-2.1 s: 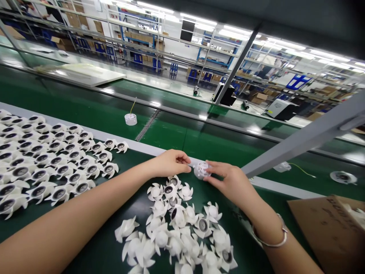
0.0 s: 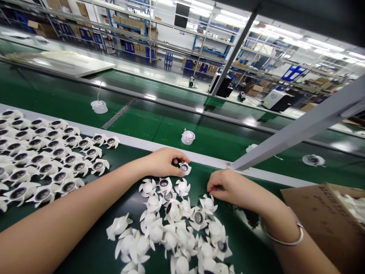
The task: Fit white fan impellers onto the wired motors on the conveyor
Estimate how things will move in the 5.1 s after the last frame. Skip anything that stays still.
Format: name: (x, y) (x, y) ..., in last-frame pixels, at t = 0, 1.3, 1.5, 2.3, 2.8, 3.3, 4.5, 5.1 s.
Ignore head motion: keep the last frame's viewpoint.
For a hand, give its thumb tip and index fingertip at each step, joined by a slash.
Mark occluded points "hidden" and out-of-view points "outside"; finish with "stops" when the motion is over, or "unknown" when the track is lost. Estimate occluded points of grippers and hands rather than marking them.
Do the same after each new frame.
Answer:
white wired motor housing: (252, 149) (252, 149) (252, 149) (221, 141) (191, 165) (188, 165) (197, 139) (197, 139)
white fan impeller: (184, 167) (187, 174) (188, 174) (188, 170) hidden hidden hidden hidden
white fan impeller: (165, 183) (165, 183) (165, 183) (165, 183) (165, 183) (165, 183) (187, 165) (188, 173)
left hand: (185, 175)/(190, 163) (186, 179)/(196, 171) (186, 179)/(196, 169) (185, 181)/(194, 162) (192, 164)/(190, 158) (190, 162)/(188, 157) (194, 173)/(191, 159) (189, 177)/(190, 167)
right hand: (216, 192)/(211, 199) (195, 175)/(195, 178) (193, 177)/(191, 180) (221, 143)/(223, 136) (196, 175)/(192, 173) (192, 172)/(189, 171) (236, 193)/(235, 195) (235, 186)/(233, 189)

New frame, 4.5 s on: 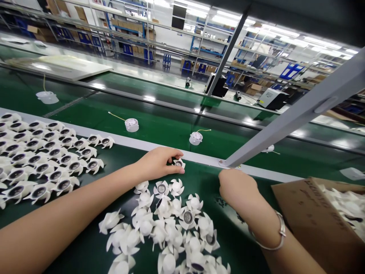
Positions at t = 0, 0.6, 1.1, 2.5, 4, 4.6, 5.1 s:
white wired motor housing: (268, 148) (268, 148) (268, 148) (240, 142) hidden (170, 170) (171, 168)
white fan impeller: (179, 163) (180, 171) (180, 174) (181, 173) (181, 173) hidden hidden
left hand: (184, 171)/(183, 157) (180, 174)/(182, 165) (178, 177)/(187, 164) (179, 177)/(185, 164) (181, 169)/(185, 159) (182, 167)/(182, 158) (182, 166)/(182, 160)
right hand: (227, 189)/(225, 191) (225, 182)/(224, 186) (185, 174)/(186, 177) (237, 149)/(240, 139) unknown

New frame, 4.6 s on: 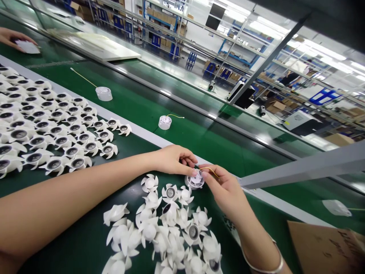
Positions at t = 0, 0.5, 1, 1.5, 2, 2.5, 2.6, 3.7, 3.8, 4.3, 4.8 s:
white wired motor housing: (195, 180) (197, 179) (204, 169) (172, 134) stops
white fan impeller: (185, 196) (185, 196) (185, 196) (188, 193) (194, 176) (192, 174) (193, 174) (193, 179) (194, 180) (192, 179) (194, 177)
left hand: (197, 175)/(197, 164) (197, 174)/(195, 167) (198, 161)/(192, 160) (191, 199)/(195, 192) (188, 175)/(191, 183) (192, 183)/(196, 176) (192, 183)/(197, 176) (190, 185)/(201, 173) (190, 185)/(201, 174) (189, 184)/(201, 174) (192, 175)/(199, 171)
right hand: (202, 171)/(201, 172) (199, 181)/(203, 183) (208, 171)/(207, 164) (244, 207)/(243, 214) (237, 214)/(236, 215) (228, 200)/(227, 206) (227, 197)/(226, 202) (210, 182)/(206, 184) (207, 180)/(204, 182) (197, 181)/(196, 185) (238, 202)/(239, 211)

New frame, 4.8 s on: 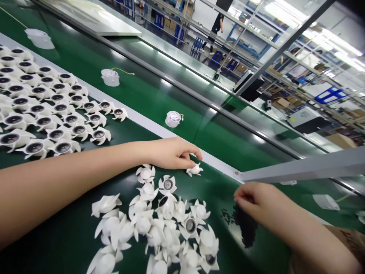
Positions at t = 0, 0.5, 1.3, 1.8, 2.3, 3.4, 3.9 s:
white wired motor housing: (288, 182) (288, 182) (288, 182) (288, 182) (288, 182) (225, 168) (196, 162)
white fan impeller: (194, 169) (192, 187) (191, 163) (190, 164) (192, 164) (193, 161) hidden
left hand: (192, 168)/(200, 163) (188, 178)/(202, 190) (196, 156)/(191, 157) (189, 169)/(191, 164) (189, 169)/(192, 162) (198, 147)/(190, 153) (196, 156)/(190, 153)
right hand: (239, 197)/(239, 206) (238, 212)/(240, 219) (226, 193)/(227, 200) (197, 165)/(198, 170) (210, 179)/(204, 179) unknown

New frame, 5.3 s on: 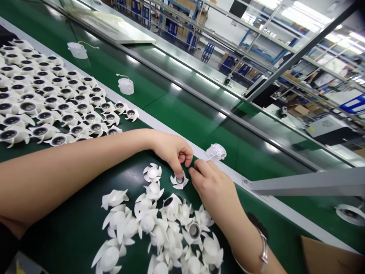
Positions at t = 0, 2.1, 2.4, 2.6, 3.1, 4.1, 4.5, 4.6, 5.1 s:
white wired motor housing: hidden hidden (227, 176) (197, 175) (198, 173) (227, 148) stops
white fan impeller: (179, 180) (194, 175) (194, 175) hidden hidden hidden hidden hidden hidden
white fan impeller: (171, 204) (171, 204) (171, 204) (171, 204) (171, 204) (181, 182) (188, 193) (188, 192) (195, 183)
left hand: (182, 180)/(185, 167) (194, 183)/(206, 163) (209, 150)/(203, 154) (205, 161)/(203, 157) (198, 170)/(195, 163) (184, 190)/(185, 184) (200, 185)/(197, 174) (188, 202)/(202, 187) (192, 189)/(201, 183)

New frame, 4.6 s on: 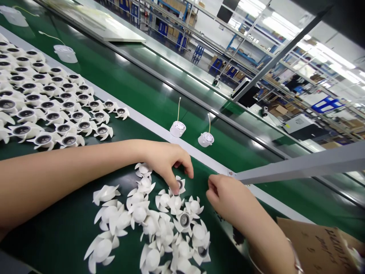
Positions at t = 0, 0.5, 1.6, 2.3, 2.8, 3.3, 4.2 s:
white wired motor housing: (292, 182) (292, 182) hidden hidden (191, 174) (186, 171) (187, 174)
white fan impeller: (179, 185) (185, 176) (185, 177) (187, 174) (183, 175) hidden hidden
left hand: (178, 193)/(191, 179) (182, 182)/(190, 176) (182, 183)/(193, 172) (189, 180)/(195, 166) (197, 153)/(193, 153) (185, 172)/(189, 161) (181, 153)/(169, 143)
right hand: (217, 191)/(217, 197) (192, 178)/(190, 183) unknown

